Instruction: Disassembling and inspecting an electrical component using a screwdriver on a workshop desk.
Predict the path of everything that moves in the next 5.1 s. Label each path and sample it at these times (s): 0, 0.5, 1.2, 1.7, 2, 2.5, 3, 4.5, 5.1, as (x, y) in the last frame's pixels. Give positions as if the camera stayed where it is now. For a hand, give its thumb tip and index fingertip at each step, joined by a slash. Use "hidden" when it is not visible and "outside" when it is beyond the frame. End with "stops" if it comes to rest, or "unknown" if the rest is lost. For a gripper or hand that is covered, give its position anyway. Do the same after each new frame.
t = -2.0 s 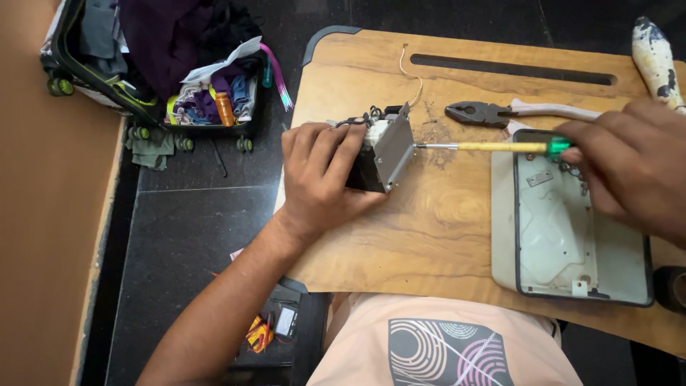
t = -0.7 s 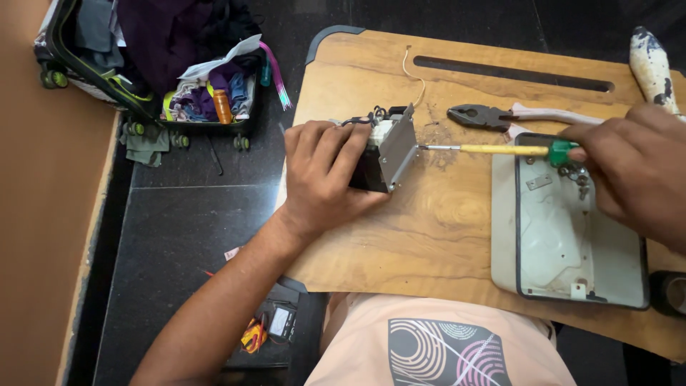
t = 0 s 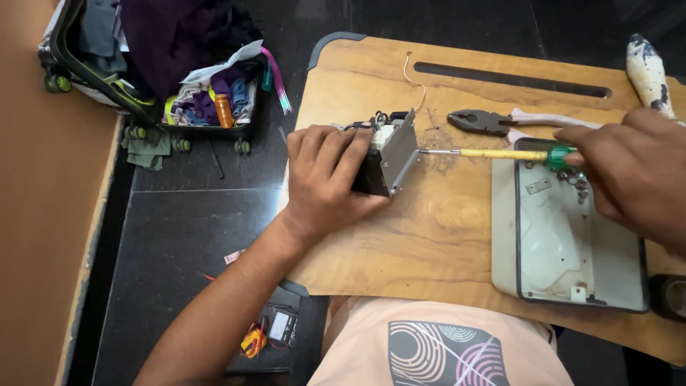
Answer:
yellow screwdriver with green handle: (521, 154) (521, 151) (518, 151) (522, 157) (518, 158) (545, 118) (538, 126) (537, 133) (537, 144)
right hand: (571, 162)/(565, 139) (562, 167)/(576, 141) (573, 172)/(565, 141) (554, 181)/(572, 154) (545, 179)/(565, 163) (576, 145)/(587, 124) (580, 151)/(583, 123) (576, 146)/(586, 141) (565, 155)/(576, 151)

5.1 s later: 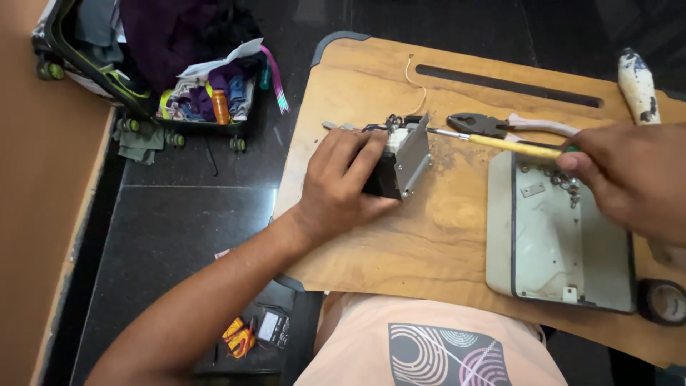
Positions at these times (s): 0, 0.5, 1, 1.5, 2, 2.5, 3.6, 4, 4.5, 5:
yellow screwdriver with green handle: (533, 150) (533, 123) (528, 141) (526, 126) (523, 121) (519, 128) (539, 202) (519, 192) (514, 186) (515, 180)
left hand: (395, 188)/(380, 133) (392, 190)/(377, 136) (394, 192)/(378, 135) (395, 193)/(378, 136) (395, 190)/(375, 131) (397, 194)/(380, 135) (399, 195)/(382, 135) stops
right hand: (559, 161)/(570, 157) (585, 131)/(568, 110) (564, 137)/(561, 145) (569, 145)/(564, 123) (573, 130)/(552, 99) (564, 122)/(541, 106) (563, 212)/(563, 190) (538, 201)/(538, 178) (534, 201)/(534, 175) (549, 196)/(539, 163)

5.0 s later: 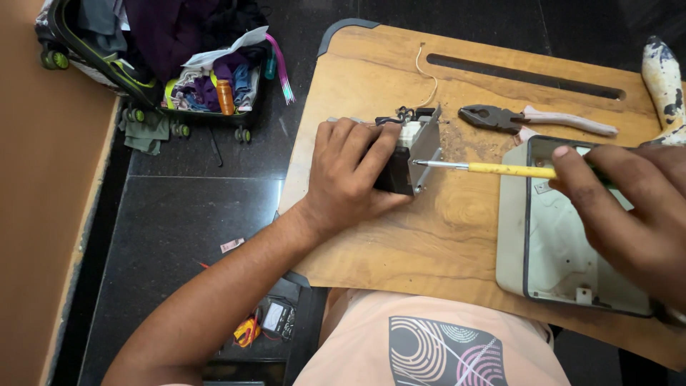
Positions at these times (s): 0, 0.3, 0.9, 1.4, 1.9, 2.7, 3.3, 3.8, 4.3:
yellow screwdriver with green handle: (531, 172) (530, 167) (536, 179) (537, 178) (542, 161) (541, 167) (528, 179) (552, 217) (537, 212)
right hand: (566, 188)/(557, 154) (577, 189)/(557, 150) (582, 206)/(586, 167) (578, 197)/(573, 166) (581, 185)/(586, 148) (583, 189)/(589, 154) (552, 207)/(571, 182) (585, 242)/(605, 208) (570, 240)/(585, 207)

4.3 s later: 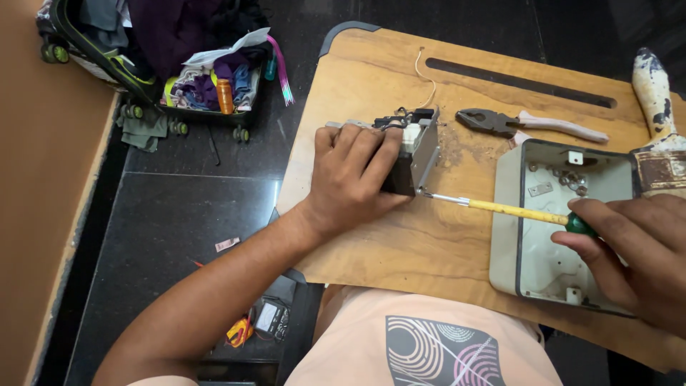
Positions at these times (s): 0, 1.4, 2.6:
right hand: (563, 242)/(578, 210) (565, 249)/(575, 220) (560, 230)/(560, 234)

